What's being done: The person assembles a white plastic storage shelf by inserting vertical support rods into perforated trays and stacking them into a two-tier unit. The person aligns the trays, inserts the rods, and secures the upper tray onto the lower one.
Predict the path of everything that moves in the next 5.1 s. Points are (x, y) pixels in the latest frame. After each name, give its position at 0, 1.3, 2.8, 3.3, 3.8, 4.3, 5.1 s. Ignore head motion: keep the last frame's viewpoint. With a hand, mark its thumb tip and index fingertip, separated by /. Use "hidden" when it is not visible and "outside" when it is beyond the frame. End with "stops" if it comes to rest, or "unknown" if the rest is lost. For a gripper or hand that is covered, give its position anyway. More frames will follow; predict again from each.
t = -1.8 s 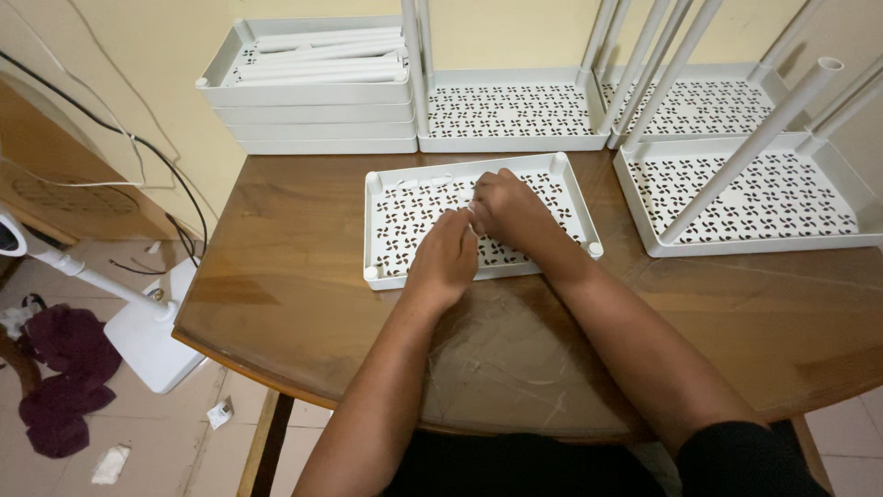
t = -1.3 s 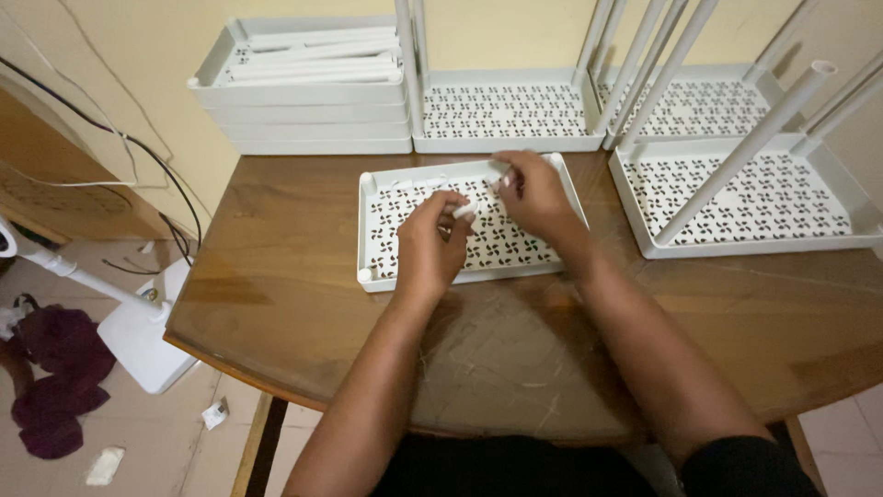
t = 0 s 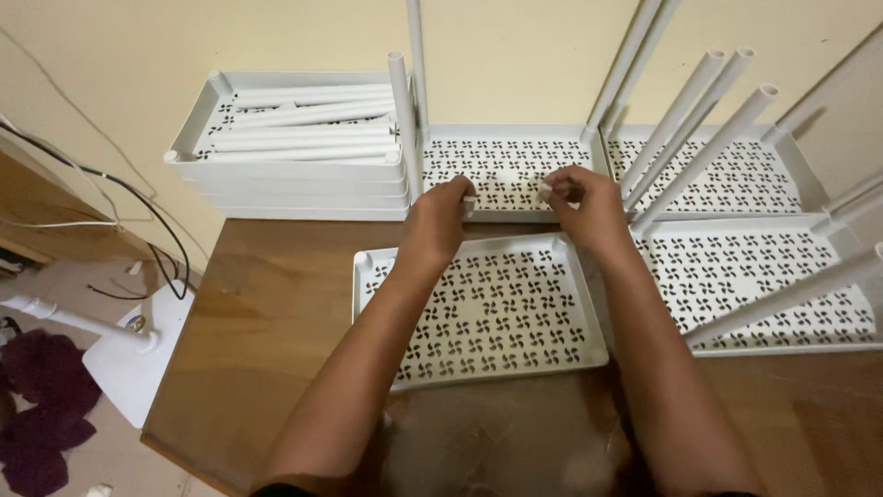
small white plastic hook: (469, 200) (455, 211) (458, 211) (456, 209) (452, 209) stops
small white plastic hook: (546, 189) (540, 206) (566, 196) (570, 202) stops
left hand: (460, 204)/(468, 192) (451, 210)/(452, 205) (458, 211)/(454, 211) (458, 211)/(454, 207) stops
right hand: (544, 193)/(545, 184) (543, 208)/(547, 196) (565, 201)/(565, 192) (571, 202)/(570, 191) (569, 204)/(568, 198) (569, 208)/(568, 204) (567, 207)/(562, 199)

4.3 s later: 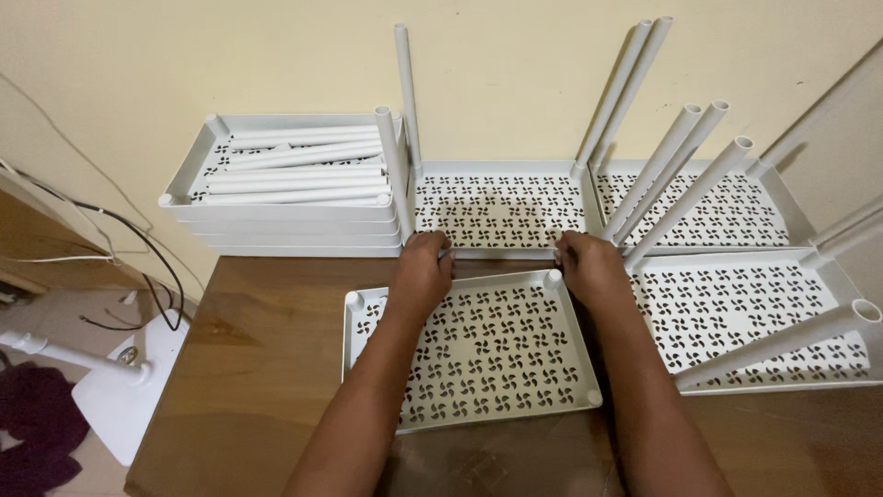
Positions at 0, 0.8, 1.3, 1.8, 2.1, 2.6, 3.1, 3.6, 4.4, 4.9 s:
small white plastic hook: hidden hidden hidden hidden hidden hidden (402, 298) (466, 326) (500, 338) (517, 345)
small white plastic hook: hidden hidden hidden hidden hidden hidden (459, 288) (524, 322) (539, 296) (566, 293)
left hand: (450, 253)/(446, 248) (446, 255)/(447, 244) (438, 255)/(447, 242) (435, 260)/(443, 240) (407, 304)/(406, 286) (402, 328)/(405, 304) (395, 315)/(404, 305) (464, 329)/(476, 318) (508, 340)/(509, 331) (517, 349)/(529, 338)
right hand: (561, 251)/(560, 247) (559, 250)/(555, 242) (558, 250)/(556, 242) (522, 256)/(525, 237) (457, 318)/(458, 300) (432, 325)/(422, 293) (465, 315)/(460, 312) (521, 322)/(520, 315) (538, 300)/(540, 289) (562, 295)/(565, 276)

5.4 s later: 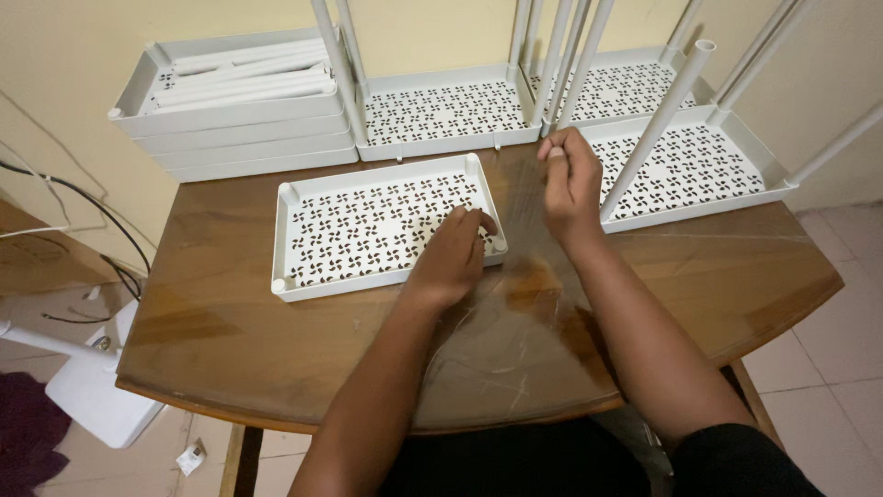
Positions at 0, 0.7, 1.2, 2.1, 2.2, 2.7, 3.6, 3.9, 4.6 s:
white perforated tray: (388, 226) (390, 226) (351, 238) (260, 232) (255, 227) (247, 229) stops
white tray with four upright rods: (665, 168) (665, 168) (669, 178) (574, 217) (576, 218) (553, 225) (513, 218) stops
small white plastic hook: (484, 231) hidden hidden hidden hidden hidden hidden hidden (458, 236)
small white plastic hook: (555, 152) (653, 136) (614, 133) (478, 207) (476, 212) (448, 222) hidden hidden (503, 219)
left hand: (474, 239)/(486, 231) (499, 271)/(508, 237) (471, 267)/(465, 251) (383, 253)/(375, 232) (380, 250)/(369, 225) (403, 215)/(400, 200) (497, 284)/(518, 252) (485, 244)/(494, 222) (463, 235)/(460, 228)
right hand: (559, 153)/(545, 160) (660, 128)/(665, 129) (614, 124)/(605, 169) (473, 205)/(492, 232) (474, 212)/(487, 244) (445, 224)/(462, 252) (505, 277)/(489, 257) (473, 287)/(455, 263) (490, 233)/(476, 225)

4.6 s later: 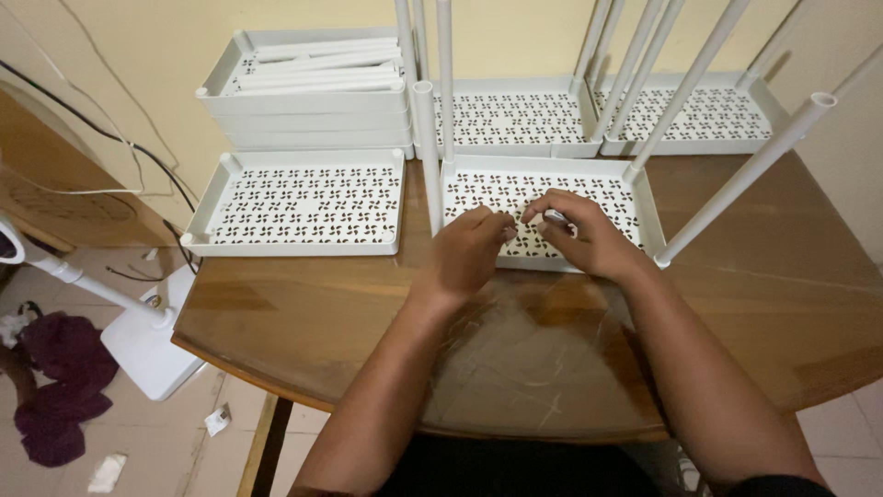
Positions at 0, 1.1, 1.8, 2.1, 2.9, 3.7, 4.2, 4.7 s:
small white plastic hook: (508, 229) (487, 256) (481, 262) (482, 262) hidden (488, 262) stops
small white plastic hook: (555, 217) (530, 249) (532, 248) (532, 249) (602, 236) (627, 254) (630, 258) (634, 285)
left hand: (513, 228)/(510, 221) (484, 252)/(490, 243) (476, 250)/(486, 249) (478, 253)/(485, 252) (521, 274)/(536, 247) (551, 315)/(579, 248) stops
right hand: (539, 230)/(525, 220) (517, 272)/(518, 258) (514, 271)/(522, 256) (517, 270)/(523, 255) (584, 244)/(573, 232) (618, 257)/(612, 246) (619, 255)/(614, 251) (587, 233)/(588, 232)

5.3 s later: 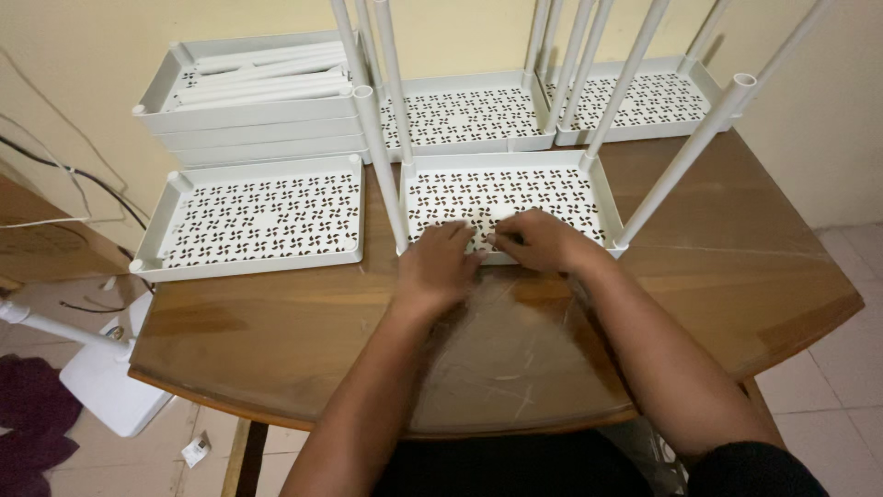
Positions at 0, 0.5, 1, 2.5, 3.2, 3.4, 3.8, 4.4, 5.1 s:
white perforated tray: (259, 218) (259, 218) (259, 218) (294, 222) (289, 136) (275, 95) (312, 94) (421, 58) (559, 12)
white tray with four upright rods: (505, 208) (511, 210) (518, 218) (537, 233) (536, 225) (525, 223) (520, 228) stops
left hand: (483, 259)/(473, 236) (482, 272)/(469, 241) (492, 276)/(488, 236) (405, 245)/(401, 228) (394, 160)/(366, 126) (410, 118)/(391, 71) (482, 109)/(502, 54) (646, 166)/(632, 78) (408, 165)/(342, 115)
right hand: (495, 242)/(500, 244) (502, 275)/(516, 259) (520, 278)/(513, 263) (471, 278)/(451, 257) (459, 272)/(438, 241) (446, 276)/(430, 247) (494, 194)/(521, 139) (596, 100)/(644, 54) (740, 41)/(816, 9)

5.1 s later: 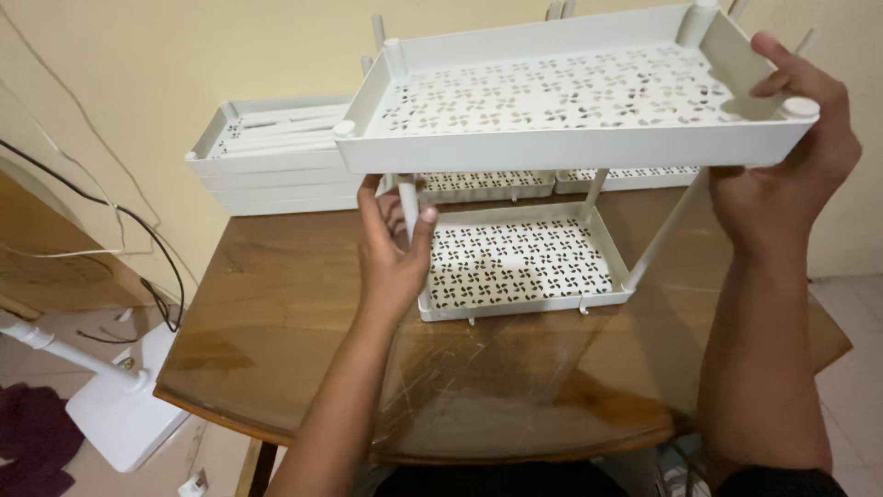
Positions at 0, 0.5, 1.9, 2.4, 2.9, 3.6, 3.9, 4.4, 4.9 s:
white perforated tray: (559, 94) (559, 99) (540, 115) (533, 114) (547, 121) (553, 129) (552, 130) (557, 122) (564, 119)
white tray with four upright rods: (516, 261) (505, 268) (503, 270) (503, 270) (508, 277) (517, 286) (517, 287) (517, 281) (521, 281)
left hand: (432, 205)/(378, 162) (402, 195)/(398, 182) (411, 183)/(355, 126) (389, 192)/(361, 127) (430, 191)/(403, 150) (460, 198)/(436, 160) (461, 196)/(422, 146) (447, 212)/(421, 149) (440, 230)/(409, 157)
right hand: (706, 117)/(762, 96) (684, 129)/(736, 103) (669, 165)/(749, 110) (675, 177)/(758, 135) (475, 219)/(463, 183) (483, 202)/(447, 166) (480, 205)/(445, 165) (424, 229)/(448, 166) (436, 221)/(464, 176)

